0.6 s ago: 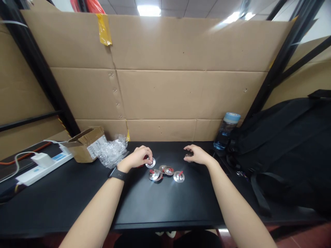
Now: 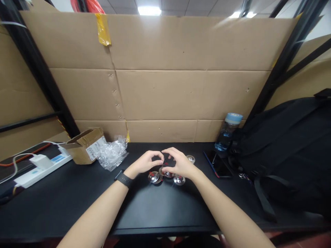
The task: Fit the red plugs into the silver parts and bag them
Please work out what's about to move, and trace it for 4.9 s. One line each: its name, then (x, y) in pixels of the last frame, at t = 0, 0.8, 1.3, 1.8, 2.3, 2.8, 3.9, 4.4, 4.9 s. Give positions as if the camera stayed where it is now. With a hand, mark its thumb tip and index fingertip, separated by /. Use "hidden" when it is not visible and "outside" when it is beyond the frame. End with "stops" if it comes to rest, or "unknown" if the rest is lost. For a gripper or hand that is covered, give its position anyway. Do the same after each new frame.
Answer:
silver metal disc: (161, 161) (169, 156) (168, 156) (168, 156) (167, 156) (167, 155) (176, 152) (189, 156) (189, 157)
small red plug: hidden (165, 155) (163, 157) (164, 156) (163, 157) (164, 155) (155, 155) (144, 158) hidden
left hand: (164, 162)/(164, 163) (165, 155)/(165, 155) (163, 155)/(162, 157) (161, 157)/(162, 157) (163, 158)/(163, 157) (163, 156)/(164, 157) (154, 154)/(153, 156) (145, 158)/(144, 154) (153, 176)/(154, 175)
right hand: (163, 171)/(162, 154) (167, 161)/(164, 153) (165, 162)/(163, 153) (164, 160)/(164, 151) (163, 161)/(163, 153) (164, 161)/(163, 153) (173, 157)/(171, 148) (190, 162)/(188, 154) (188, 163)/(186, 155)

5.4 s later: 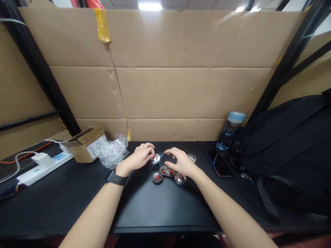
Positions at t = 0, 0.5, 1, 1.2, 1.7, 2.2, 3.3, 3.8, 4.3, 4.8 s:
silver metal disc: (156, 158) (164, 162) (164, 162) (164, 161) (168, 150) (170, 154) (190, 157) (190, 158) hidden hidden
silver metal disc: (170, 172) (170, 172) (170, 172) (170, 172) (170, 172) (170, 172) (170, 172) (170, 172) (171, 171) (168, 161)
small red plug: (154, 157) (159, 157) (165, 158) (165, 158) (170, 148) (166, 154) (134, 158) hidden hidden hidden
small red plug: (172, 172) (172, 172) (172, 172) (172, 172) (172, 172) (172, 172) (172, 172) (172, 172) (172, 169) (169, 159)
left hand: (152, 155)/(153, 157) (162, 157)/(163, 159) (163, 156)/(164, 157) (163, 156)/(164, 157) (166, 154)/(167, 151) (164, 155)/(165, 156) (134, 155)/(136, 153) (159, 162)/(161, 161) (172, 176)/(177, 168) (168, 158)/(170, 158)
right hand: (167, 163)/(164, 155) (164, 167)/(164, 160) (165, 166)/(163, 158) (164, 166)/(163, 157) (168, 155)/(171, 146) (167, 158)/(167, 149) (191, 160)/(188, 155) (191, 161)/(190, 156) (180, 161)/(177, 157) (171, 170)/(166, 158)

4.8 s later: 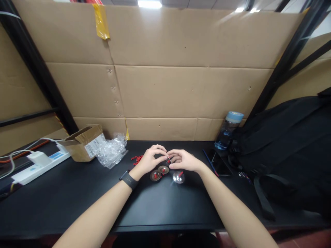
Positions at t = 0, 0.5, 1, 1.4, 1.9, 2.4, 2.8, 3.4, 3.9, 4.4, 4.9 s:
silver metal disc: (168, 160) (169, 154) (170, 153) (190, 151) (189, 156) (190, 156) (191, 156) hidden hidden hidden hidden
silver metal disc: (163, 169) (163, 169) (163, 169) (163, 169) (163, 169) (167, 170) (166, 154) (177, 151) (189, 156) (190, 157) (192, 158)
silver metal disc: (156, 176) (156, 176) (156, 176) (156, 176) (156, 176) (156, 176) (156, 176) (156, 176) (156, 176) (158, 173) (161, 165)
small red plug: (163, 169) (163, 169) (163, 169) (163, 169) (163, 169) (167, 169) (165, 154) (157, 152) hidden hidden hidden
small red plug: (156, 176) (156, 176) (156, 176) (156, 176) (156, 176) (156, 176) (156, 176) (156, 176) (156, 176) (158, 173) (163, 164)
left hand: (168, 157)/(169, 157) (168, 158)/(168, 156) (162, 155)/(161, 157) (138, 154)/(138, 155) (159, 163)/(161, 162) (168, 168)/(167, 170) (164, 153)/(165, 154) (154, 149)/(154, 150) (142, 154)/(142, 154) (160, 171)/(159, 174) (162, 164)/(161, 167)
right hand: (170, 169)/(165, 157) (168, 163)/(166, 150) (167, 160)/(167, 149) (187, 155)/(188, 149) (188, 163)/(187, 155) (184, 157)/(183, 150) (165, 165)/(164, 150) (171, 158)/(174, 149) (190, 162)/(186, 154) (184, 158)/(181, 151) (169, 169)/(164, 157)

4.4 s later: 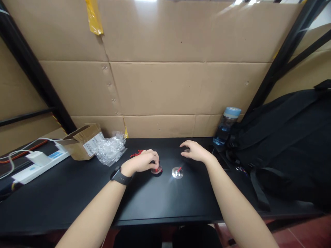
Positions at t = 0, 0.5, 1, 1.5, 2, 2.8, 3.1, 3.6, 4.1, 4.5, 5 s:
silver metal disc: (156, 169) (159, 162) (165, 150) (170, 148) (189, 148) (189, 151) (188, 153) (188, 153) (188, 153) hidden hidden
silver metal disc: (177, 173) (177, 173) (177, 173) (177, 173) (177, 173) (170, 163) (164, 153) (170, 152) (188, 149) (188, 153) (187, 149)
small red plug: (157, 169) (161, 160) (165, 151) (159, 147) (143, 154) hidden hidden hidden hidden hidden hidden
small red plug: (180, 169) (180, 169) (180, 169) (180, 169) (180, 169) hidden hidden (162, 151) (139, 151) hidden hidden
left hand: (158, 167)/(158, 170) (160, 161)/(159, 164) (162, 149)/(164, 152) (156, 144)/(158, 146) (143, 154)/(141, 156) (160, 158)/(160, 159) (166, 154)/(166, 155) (159, 152)/(159, 155) (140, 152)/(139, 150) (142, 150)/(143, 151) (150, 147)/(152, 149)
right hand: (182, 154)/(180, 148) (167, 165)/(162, 154) (163, 159)/(163, 146) (167, 154)/(166, 143) (189, 153)/(187, 147) (173, 160)/(174, 162) (167, 153)/(166, 154) (167, 158)/(165, 149) (187, 155)/(185, 147) (188, 159)/(185, 150) (188, 155)/(185, 147)

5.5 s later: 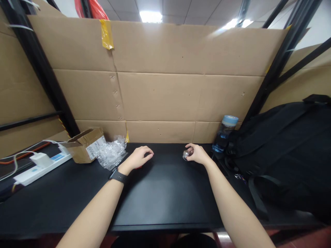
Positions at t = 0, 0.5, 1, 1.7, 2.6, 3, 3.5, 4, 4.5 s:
right hand: (187, 159)/(185, 149) (187, 159)/(185, 150) (187, 160)/(185, 151) (186, 160)/(185, 152) (189, 159)/(187, 155) (188, 158)/(187, 154) (185, 156)/(185, 151) (178, 155)/(180, 150) (178, 155)/(180, 150)

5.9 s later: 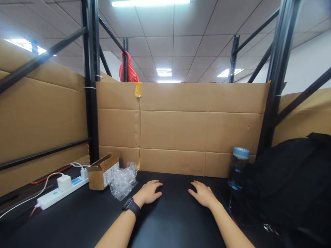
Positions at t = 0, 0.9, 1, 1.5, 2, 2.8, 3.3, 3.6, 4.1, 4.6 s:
silver metal disc: hidden (202, 193) (201, 192) (201, 192) (201, 190) (189, 184) (182, 182) (179, 183) (177, 184) (177, 186)
small red plug: hidden hidden hidden hidden (150, 188) (164, 182) (173, 183) (175, 183) (175, 185) (175, 186)
left hand: (160, 194)/(162, 184) (147, 187)/(148, 188) (148, 187)/(149, 188) (147, 186)/(148, 188) (149, 186)/(147, 187) (162, 183)/(162, 183) (171, 184)/(172, 183) (173, 183)/(174, 182) (175, 185)/(176, 185) (175, 186)/(176, 188)
right hand: (190, 190)/(191, 183) (203, 197)/(199, 187) (203, 198)/(199, 188) (203, 197)/(199, 191) (201, 194)/(198, 189) (189, 191)/(187, 179) (181, 188)/(181, 178) (181, 188)/(179, 176) (179, 193)/(176, 178) (176, 194)/(179, 184)

